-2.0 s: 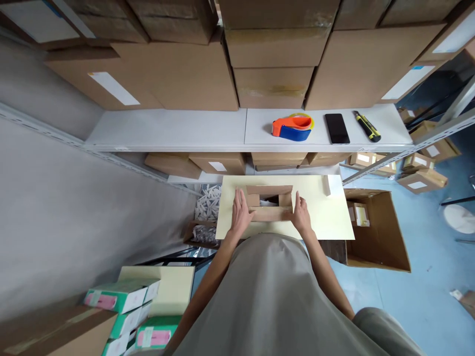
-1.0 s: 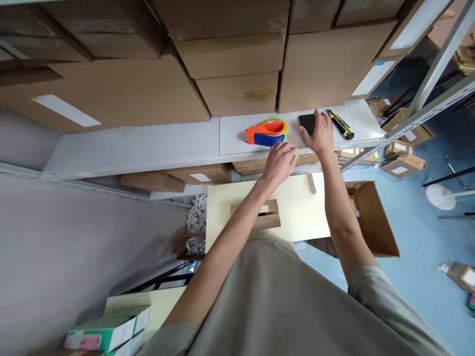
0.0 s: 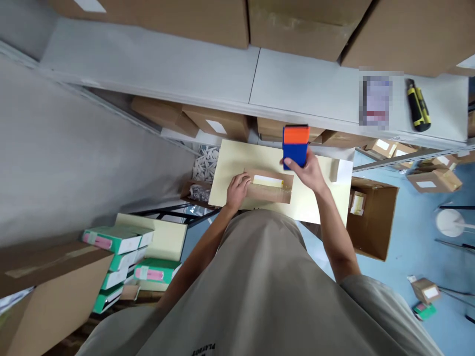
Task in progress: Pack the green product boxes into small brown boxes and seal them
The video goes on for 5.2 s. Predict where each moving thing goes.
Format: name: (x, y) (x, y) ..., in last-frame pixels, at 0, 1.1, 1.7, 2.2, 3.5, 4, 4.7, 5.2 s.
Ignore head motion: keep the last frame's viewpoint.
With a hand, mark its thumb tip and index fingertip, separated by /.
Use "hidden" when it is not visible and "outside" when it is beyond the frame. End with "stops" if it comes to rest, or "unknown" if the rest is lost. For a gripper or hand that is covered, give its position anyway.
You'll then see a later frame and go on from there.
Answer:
small brown cardboard box with white label: (268, 186) (254, 187) (254, 187) (257, 186) (268, 186) (270, 187) (263, 188) (265, 193)
orange and blue tape dispenser: (295, 146) (259, 189) (274, 186) (274, 185) (324, 198) (311, 195) (312, 185) (319, 147)
left hand: (248, 181)/(253, 179) (249, 180)/(251, 182) (235, 175)/(236, 179) (244, 175)/(239, 167) (259, 177)/(258, 165) (260, 177)/(257, 165) (289, 201)/(292, 179) (304, 190)/(306, 156)
right hand: (284, 158)/(283, 156) (258, 200)/(266, 196) (268, 194)/(283, 194) (267, 192)/(282, 194) (310, 205)/(328, 207) (299, 202)/(313, 201) (303, 187)/(313, 189) (305, 154)/(316, 150)

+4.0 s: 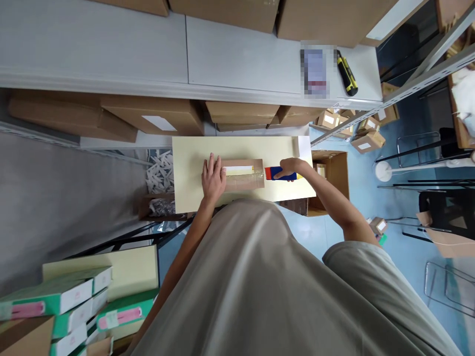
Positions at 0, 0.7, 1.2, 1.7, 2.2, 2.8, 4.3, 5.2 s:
small brown cardboard box with white label: (239, 175) (232, 177) (233, 180) (233, 180) (236, 176) (238, 175) (227, 161) (227, 161)
orange and blue tape dispenser: (281, 173) (279, 163) (275, 120) (279, 116) (281, 177) (284, 178) (278, 196) (288, 213)
left hand: (225, 168)/(220, 157) (261, 184)/(259, 162) (272, 168)/(264, 132) (270, 167)/(262, 132) (227, 179)/(210, 176) (221, 178)/(219, 180) (281, 207)/(277, 207) (281, 210)/(277, 208)
right hand: (271, 183)/(283, 178) (272, 167)/(280, 167) (263, 131)/(273, 126) (264, 131)/(275, 127) (278, 181)/(279, 180) (255, 174)/(257, 173) (278, 203)/(273, 203) (291, 220)/(286, 213)

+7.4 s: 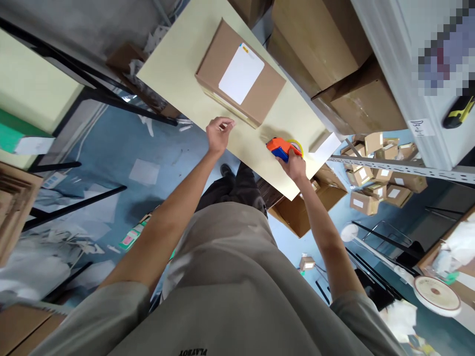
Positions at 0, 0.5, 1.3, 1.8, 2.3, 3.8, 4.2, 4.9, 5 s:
small brown cardboard box with white label: (240, 75) (240, 75) (248, 80) (251, 81) hidden (231, 100) stops
orange and blue tape dispenser: (284, 149) (282, 146) (252, 155) (292, 134) (248, 138) (270, 140) (262, 142) (263, 150) (265, 152)
left hand: (234, 122)/(233, 122) (223, 100)/(221, 107) (240, 107)/(233, 102) (243, 107)/(236, 103) unknown
right hand: (276, 156)/(287, 152) (274, 151)/(285, 148) (245, 163)/(250, 159) (281, 133)/(287, 136) (243, 145)/(248, 140) (260, 142)/(270, 143) (253, 147)/(260, 144) (256, 158)/(264, 151) (257, 160)/(266, 152)

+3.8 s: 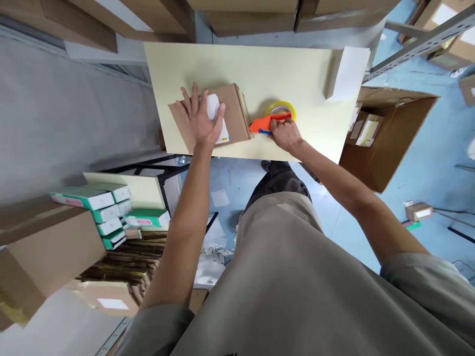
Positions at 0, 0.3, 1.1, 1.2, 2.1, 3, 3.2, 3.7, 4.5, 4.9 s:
orange and blue tape dispenser: (272, 120) (267, 127) (272, 134) (276, 134) (272, 109) (283, 85) (287, 77) outside hidden hidden
left hand: (222, 103)/(205, 94) (239, 108)/(217, 95) (248, 114)/(225, 92) (248, 114)/(225, 92) (227, 107)/(224, 95) (244, 93)/(242, 104) (243, 72)/(239, 88) outside outside/(158, 24) (242, 181)/(221, 165)
right hand: (263, 130)/(275, 121) (260, 139)/(266, 129) (270, 147)/(275, 133) (272, 148)/(277, 133) (268, 119)/(275, 123) unknown

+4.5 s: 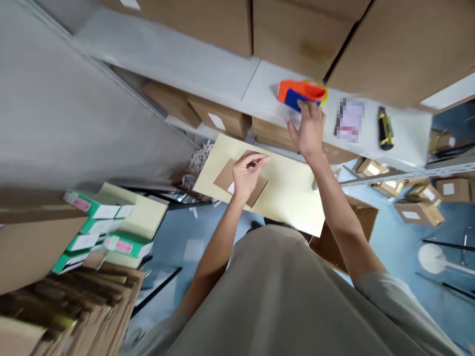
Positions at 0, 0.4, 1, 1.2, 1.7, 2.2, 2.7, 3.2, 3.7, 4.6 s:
left hand: (272, 156)/(269, 158) (272, 218)/(259, 207) (280, 237)/(267, 224) (284, 237)/(270, 226) (285, 234)/(270, 224) (284, 238)/(270, 225) (276, 236)/(262, 226) (270, 230)/(257, 221) (269, 219)/(256, 215) (267, 216)/(256, 210)
right hand: (285, 118)/(291, 109) (270, 214)/(263, 209) (280, 238)/(277, 236) (283, 240)/(282, 239) (285, 239)/(282, 236) (286, 239)/(283, 239) (277, 238)/(274, 238) (274, 231)/(272, 232) (270, 222)/(265, 221) (275, 217)/(275, 219)

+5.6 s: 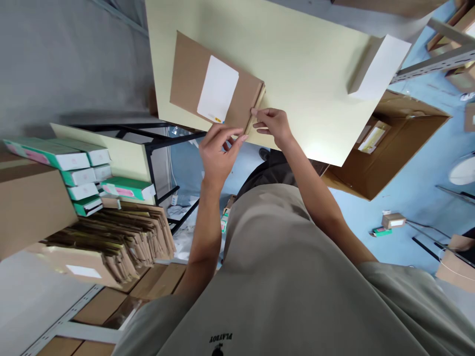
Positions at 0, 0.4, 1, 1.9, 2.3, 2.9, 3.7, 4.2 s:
left hand: (248, 133)/(243, 133) (259, 149)/(250, 150) (276, 196)/(268, 173) (277, 189)/(268, 166) (286, 187)/(276, 167) (281, 186)/(278, 156) (249, 152)/(247, 150) (189, 87)/(199, 103)
right hand: (244, 107)/(260, 115) (257, 141)/(261, 144) (276, 196)/(267, 181) (284, 194)/(272, 191) (293, 197)/(277, 194) (281, 197)/(270, 194) (264, 151)/(264, 159) (256, 121)/(259, 128)

